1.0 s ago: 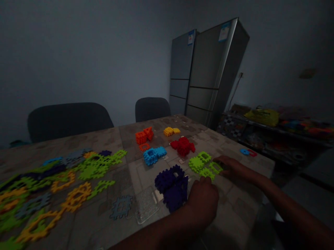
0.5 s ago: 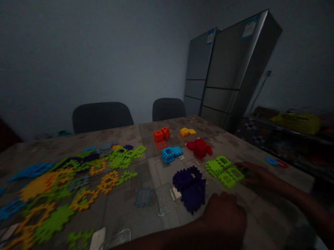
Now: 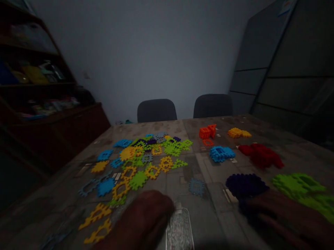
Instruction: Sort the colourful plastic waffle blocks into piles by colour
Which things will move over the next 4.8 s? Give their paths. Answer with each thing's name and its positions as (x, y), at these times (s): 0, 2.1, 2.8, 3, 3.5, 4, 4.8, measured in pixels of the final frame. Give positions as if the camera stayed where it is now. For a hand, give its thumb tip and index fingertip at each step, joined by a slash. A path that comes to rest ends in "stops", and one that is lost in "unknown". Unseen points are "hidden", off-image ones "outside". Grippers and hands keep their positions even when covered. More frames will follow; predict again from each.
solid green square waffle block: (138, 181) (148, 191) (136, 187) (131, 189) (127, 188) stops
green triangular waffle block: (179, 164) (179, 164) (176, 172) (158, 173) (152, 172) (156, 170) (161, 168)
green triangular waffle block: hidden (149, 171) (149, 171) (149, 171) (149, 171) (147, 172) (154, 179)
left hand: (165, 214)/(172, 211) (147, 200)/(151, 179) (137, 195)/(141, 172) (131, 194)/(136, 171) (129, 194)/(133, 171) unknown
right hand: (265, 215)/(250, 203) (184, 160)/(178, 159) (181, 175)/(175, 168) (164, 173)/(154, 167) (156, 167)/(150, 165) (148, 177)/(147, 168) (165, 176)/(156, 161)

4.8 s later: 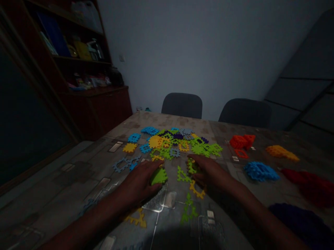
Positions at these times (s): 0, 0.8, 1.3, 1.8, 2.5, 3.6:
solid green square waffle block: (159, 177) (160, 178) (199, 185) (259, 198) hidden hidden
green triangular waffle block: (191, 167) (181, 174) (215, 185) outside outside outside
green triangular waffle block: (182, 176) (180, 177) (212, 186) outside outside outside
right hand: (195, 176)/(186, 158) (187, 184)/(180, 173) (216, 199)/(207, 176) outside outside outside

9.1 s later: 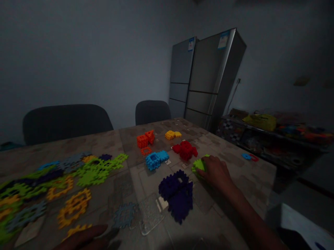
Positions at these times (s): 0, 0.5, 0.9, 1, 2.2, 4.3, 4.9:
right hand: (199, 169)/(202, 164) (198, 172)/(193, 154) (209, 161)/(205, 156) (216, 160)/(213, 159) (213, 172)/(208, 173) (173, 206)/(171, 179) (176, 209)/(169, 183)

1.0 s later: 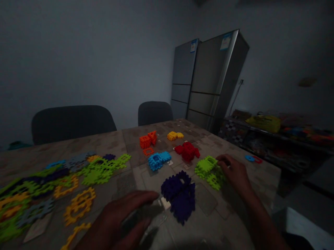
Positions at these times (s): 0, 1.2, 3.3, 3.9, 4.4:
right hand: (219, 162)/(215, 161) (216, 173)/(211, 174) (176, 206)/(173, 180) (179, 210)/(171, 184) outside

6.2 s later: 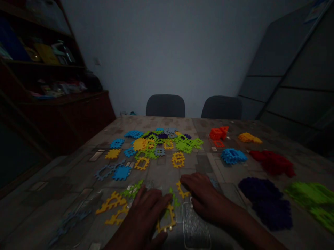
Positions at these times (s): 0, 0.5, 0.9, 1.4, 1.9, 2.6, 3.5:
yellow square frame waffle block: (184, 188) (188, 193) (188, 196) (173, 219) (173, 229) (198, 212) (197, 211)
yellow square frame waffle block: (165, 219) (168, 220) (168, 220) (168, 220) (165, 233) (192, 212) (199, 210)
left hand: (161, 227)/(171, 198) (149, 198)/(154, 181) (159, 240)/(175, 205) (149, 196)/(157, 185) (111, 184)/(119, 174) (129, 181)/(135, 174) (139, 170)/(146, 159)
right hand: (198, 200)/(181, 182) (197, 201)/(181, 179) (196, 206)/(180, 176) (179, 226)/(163, 199) (179, 218)/(163, 209) (207, 219)/(186, 194) (210, 224)/(189, 188)

